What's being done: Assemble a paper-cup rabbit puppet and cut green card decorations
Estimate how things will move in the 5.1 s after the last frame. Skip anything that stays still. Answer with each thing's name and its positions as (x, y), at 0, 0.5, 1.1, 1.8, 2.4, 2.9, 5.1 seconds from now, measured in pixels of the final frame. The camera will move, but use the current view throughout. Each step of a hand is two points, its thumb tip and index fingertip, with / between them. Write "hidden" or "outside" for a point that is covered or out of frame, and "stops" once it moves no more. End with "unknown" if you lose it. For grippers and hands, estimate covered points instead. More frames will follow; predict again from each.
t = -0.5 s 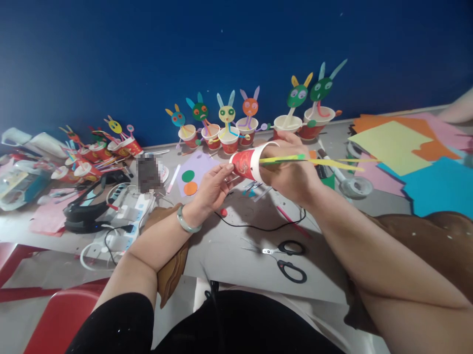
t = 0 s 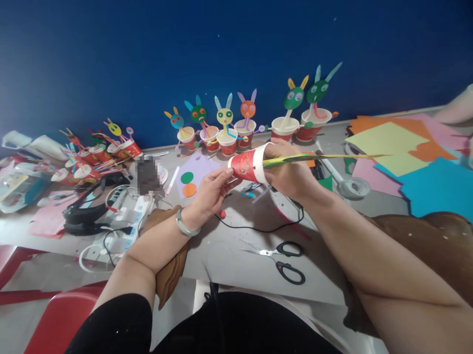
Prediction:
red paper cup: (250, 165) (259, 158) (257, 168) (255, 170) (252, 170) (250, 171) (255, 169)
green rabbit head with yellow ears on straws: (303, 157) (325, 135) (283, 147) (280, 150) (277, 152) (274, 153) (296, 150)
left hand: (236, 166)/(237, 171) (235, 169)/(233, 162) (237, 174)/(235, 172) (232, 185)/(234, 181) (232, 179)/(231, 175) (232, 181)/(229, 177) (230, 178)/(228, 172)
right hand: (244, 166)/(260, 167) (248, 151)/(256, 153) (246, 168)/(248, 165) (247, 166)/(250, 166) (243, 168)/(239, 163) (239, 170)/(236, 163) (241, 168)/(243, 159)

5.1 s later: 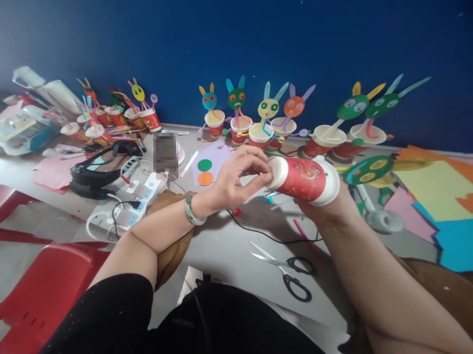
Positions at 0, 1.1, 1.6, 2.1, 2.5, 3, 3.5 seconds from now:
red paper cup: (303, 179) (275, 191) (277, 194) (281, 197) (281, 198) (277, 198) (275, 196)
green rabbit head with yellow ears on straws: (369, 170) (297, 162) (307, 169) (321, 177) (328, 184) (332, 184) (339, 191)
left hand: (271, 182)/(267, 174) (278, 215)/(289, 172) (279, 219)/(288, 183) (276, 226)/(285, 179) (269, 229)/(286, 175) (271, 231)/(291, 170) (272, 227)/(283, 183)
right hand: (285, 173)/(285, 163) (276, 188)/(279, 197) unknown

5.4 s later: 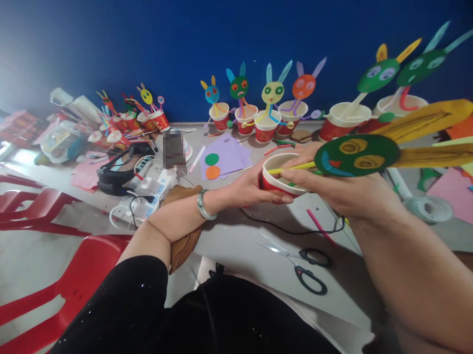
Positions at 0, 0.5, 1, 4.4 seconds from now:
left hand: (296, 206)/(304, 150) (297, 209)/(302, 158) (298, 209)/(306, 158) (302, 210)/(307, 163)

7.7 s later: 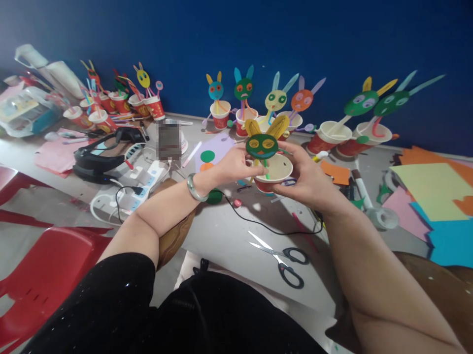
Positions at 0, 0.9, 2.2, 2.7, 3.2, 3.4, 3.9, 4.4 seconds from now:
red paper cup: (272, 174) (267, 175) (265, 176) (263, 175) (261, 176) (261, 176) (261, 174) (262, 172)
green rabbit head with yellow ears on straws: (262, 147) (256, 149) (255, 151) (252, 157) (252, 158) (253, 157) (247, 143) (247, 142)
left hand: (276, 176)/(266, 166) (261, 177)/(263, 167) (261, 178)/(265, 171) unknown
right hand: (261, 186)/(269, 143) (258, 186)/(263, 146) (251, 187)/(253, 164) (253, 188)/(252, 164) (251, 191)/(252, 174) (252, 190)/(254, 174) (252, 187)/(251, 162) (253, 185)/(253, 155)

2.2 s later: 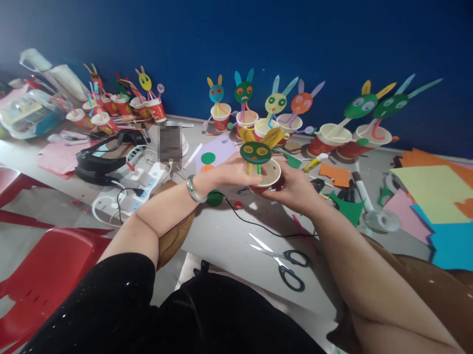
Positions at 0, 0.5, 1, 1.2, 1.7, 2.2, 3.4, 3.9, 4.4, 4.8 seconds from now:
red paper cup: (265, 177) (264, 176) (262, 177) (262, 177) (261, 175) (263, 173) (261, 172) (260, 171) stops
green rabbit head with yellow ears on straws: (256, 152) (253, 158) (252, 159) (253, 158) (248, 144) (248, 143) (249, 140) (249, 140) (252, 140) (241, 134)
right hand: (252, 188)/(254, 165) (253, 189)/(252, 165) (252, 192)/(253, 175) (253, 191)/(254, 175) (253, 188)/(252, 163) (253, 186)/(253, 156) stops

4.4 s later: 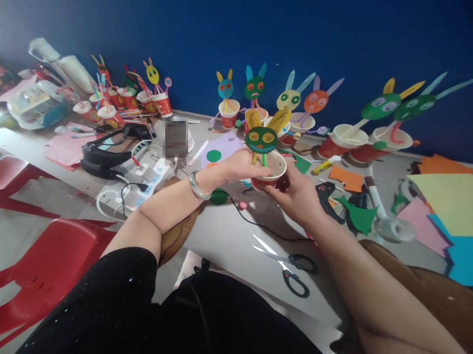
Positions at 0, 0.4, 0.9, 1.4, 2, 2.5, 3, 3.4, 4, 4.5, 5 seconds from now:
red paper cup: (270, 171) (268, 169) (270, 170) (269, 172) (266, 173) (268, 176) (268, 174) (268, 175) (268, 180) stops
green rabbit head with yellow ears on straws: (261, 140) (251, 134) (253, 134) (257, 138) (252, 138) (254, 138) (251, 138) (253, 139) (259, 136) (262, 136) (262, 137)
right hand: (260, 183)/(264, 159) (264, 183)/(263, 158) (263, 181)/(267, 158) (262, 184)/(268, 153) (279, 169)/(275, 170) (282, 169)/(280, 172) (279, 167)/(276, 168) (280, 170)/(275, 171) (280, 171)/(277, 173) (284, 172)/(282, 174) (276, 174)/(281, 173)

